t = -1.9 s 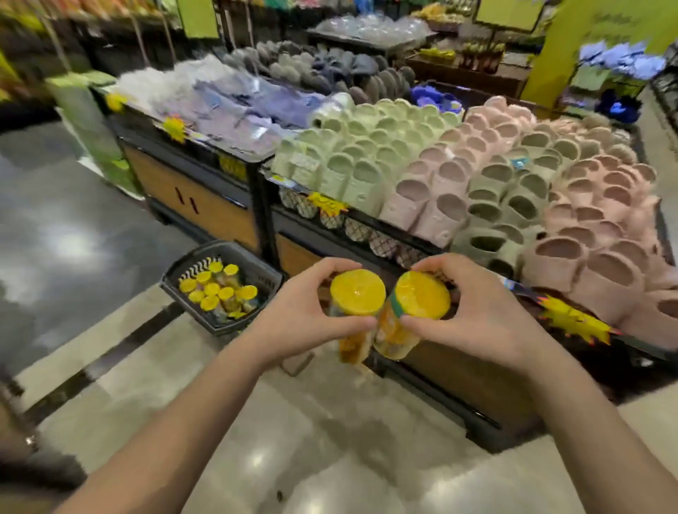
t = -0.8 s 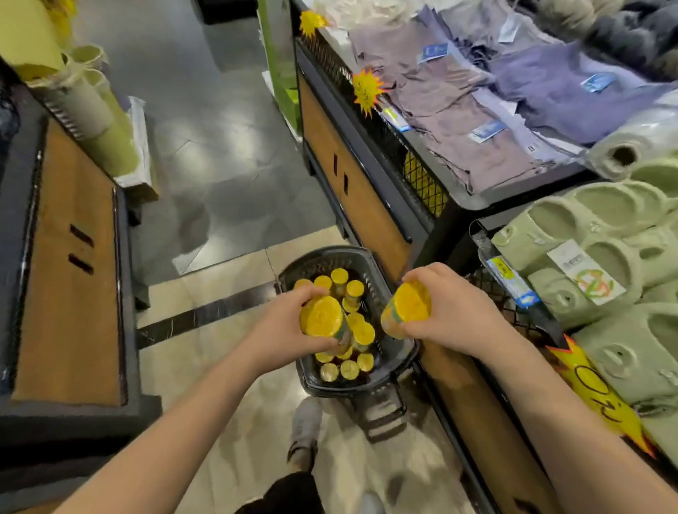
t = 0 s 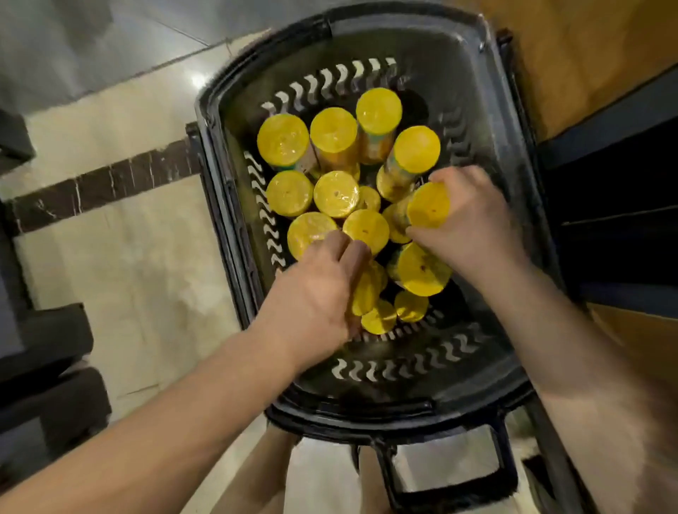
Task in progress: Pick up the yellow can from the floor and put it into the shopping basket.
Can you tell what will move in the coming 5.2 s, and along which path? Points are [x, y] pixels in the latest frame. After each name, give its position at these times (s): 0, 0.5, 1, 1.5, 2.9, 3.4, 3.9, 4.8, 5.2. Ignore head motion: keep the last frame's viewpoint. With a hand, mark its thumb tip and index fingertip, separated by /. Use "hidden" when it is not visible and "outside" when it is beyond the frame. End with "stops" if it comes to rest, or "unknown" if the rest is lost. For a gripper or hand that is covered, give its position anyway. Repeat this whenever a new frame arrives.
orange can with yellow lid: [366, 288] [352, 283] [345, 285] hidden hidden hidden hidden hidden hidden
orange can with yellow lid: [422, 209] [383, 183] [377, 174] [384, 180] stops
left hand: [369, 321]/[367, 246] [336, 297]/[351, 245] [321, 296]/[339, 244] unknown
right hand: [410, 229]/[427, 179] [385, 203]/[374, 152] [380, 193]/[375, 157] unknown

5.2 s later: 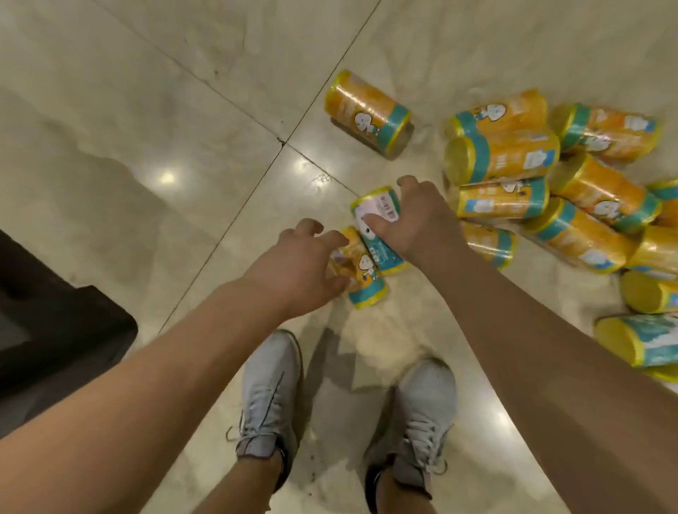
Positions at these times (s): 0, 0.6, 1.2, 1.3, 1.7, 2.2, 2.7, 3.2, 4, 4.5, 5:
orange can with yellow lid: [358, 269] [358, 271] hidden hidden hidden hidden hidden hidden hidden outside outside
teal and white can with yellow lid: [381, 229] [405, 222] hidden hidden hidden hidden hidden hidden hidden outside outside
left hand: [346, 274]/[343, 233] [375, 252]/[334, 236] unknown
right hand: [361, 215]/[397, 189] [385, 232]/[419, 176] unknown

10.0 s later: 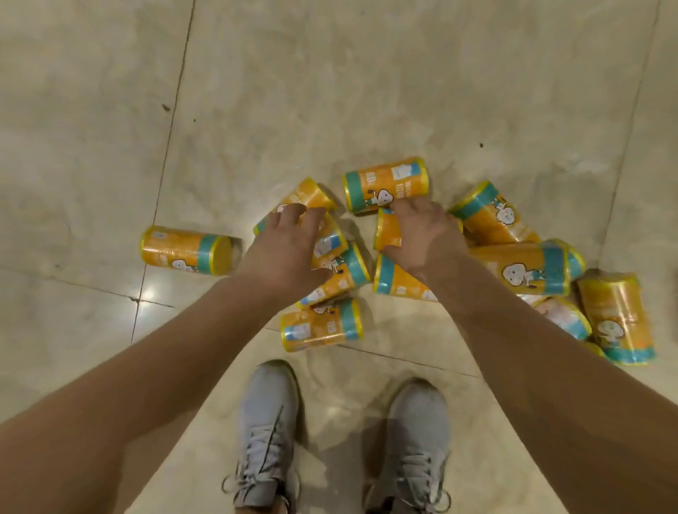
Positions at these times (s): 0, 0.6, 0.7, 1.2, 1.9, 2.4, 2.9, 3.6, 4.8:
orange can with yellow lid: [322, 240] [276, 197] [192, 73] hidden hidden hidden hidden hidden hidden
orange can with yellow lid: [408, 230] [422, 176] [466, 74] hidden hidden hidden hidden hidden hidden
left hand: [329, 269]/[321, 208] [288, 241]/[262, 153] [231, 182]/[175, 5] unknown
right hand: [382, 245]/[396, 206] [408, 204]/[435, 133] [430, 132]/outside unknown

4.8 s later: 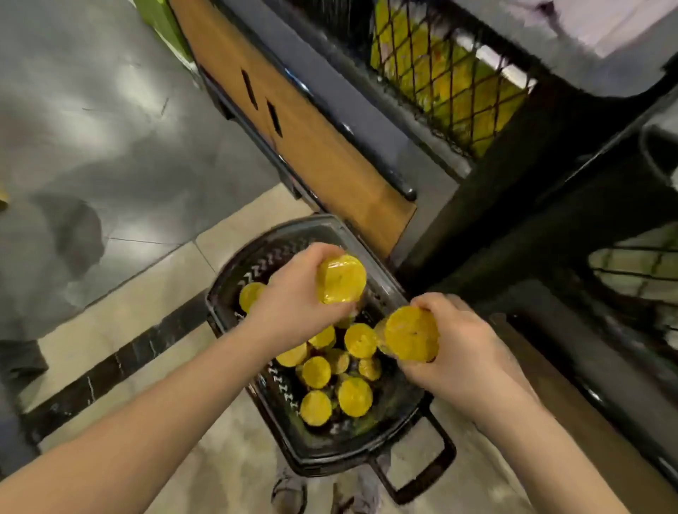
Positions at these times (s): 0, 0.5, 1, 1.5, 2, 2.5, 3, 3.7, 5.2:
orange can with yellow lid: [341, 284] [356, 299] [351, 303] [346, 305] [350, 314] [350, 314] hidden hidden hidden
orange can with yellow lid: [407, 334] [393, 359] [377, 364] [365, 364] [375, 379] [375, 379] hidden hidden hidden
left hand: [359, 305]/[345, 252] [358, 318]/[356, 284] [345, 314]/[347, 288] [335, 317]/[341, 289] [333, 299]/[355, 191] unknown
right hand: [396, 357]/[401, 304] [387, 376]/[394, 342] [374, 377]/[378, 352] [368, 361]/[375, 338] [414, 298]/[404, 195] unknown

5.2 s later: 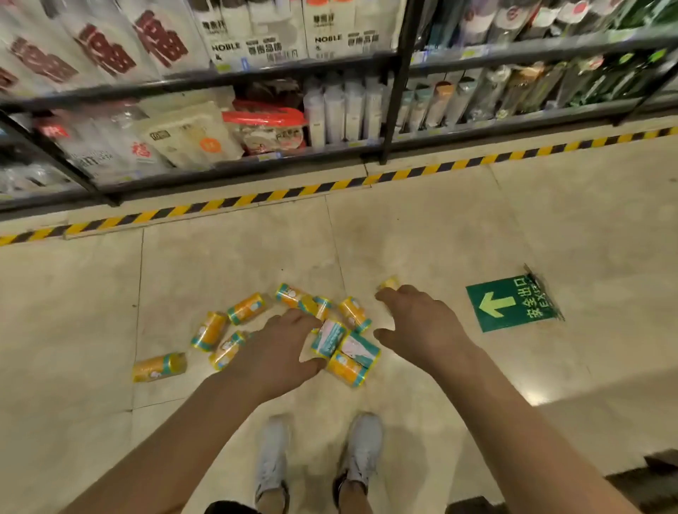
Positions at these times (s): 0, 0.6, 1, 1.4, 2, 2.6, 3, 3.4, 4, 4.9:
teal and white can with yellow lid: [329, 338] [334, 333] [334, 341] [338, 337] [289, 232] hidden hidden hidden hidden hidden
teal and white can with yellow lid: [360, 351] [353, 344] [359, 345] [371, 331] [364, 223] hidden hidden hidden hidden hidden
left hand: [328, 357]/[325, 318] [336, 345]/[331, 322] [344, 336]/[337, 317] [330, 344]/[332, 320] [296, 263]/[285, 193] unknown
right hand: [376, 326]/[376, 295] [347, 353]/[363, 339] [353, 358]/[367, 336] [364, 345]/[375, 321] [345, 251]/[368, 195] unknown

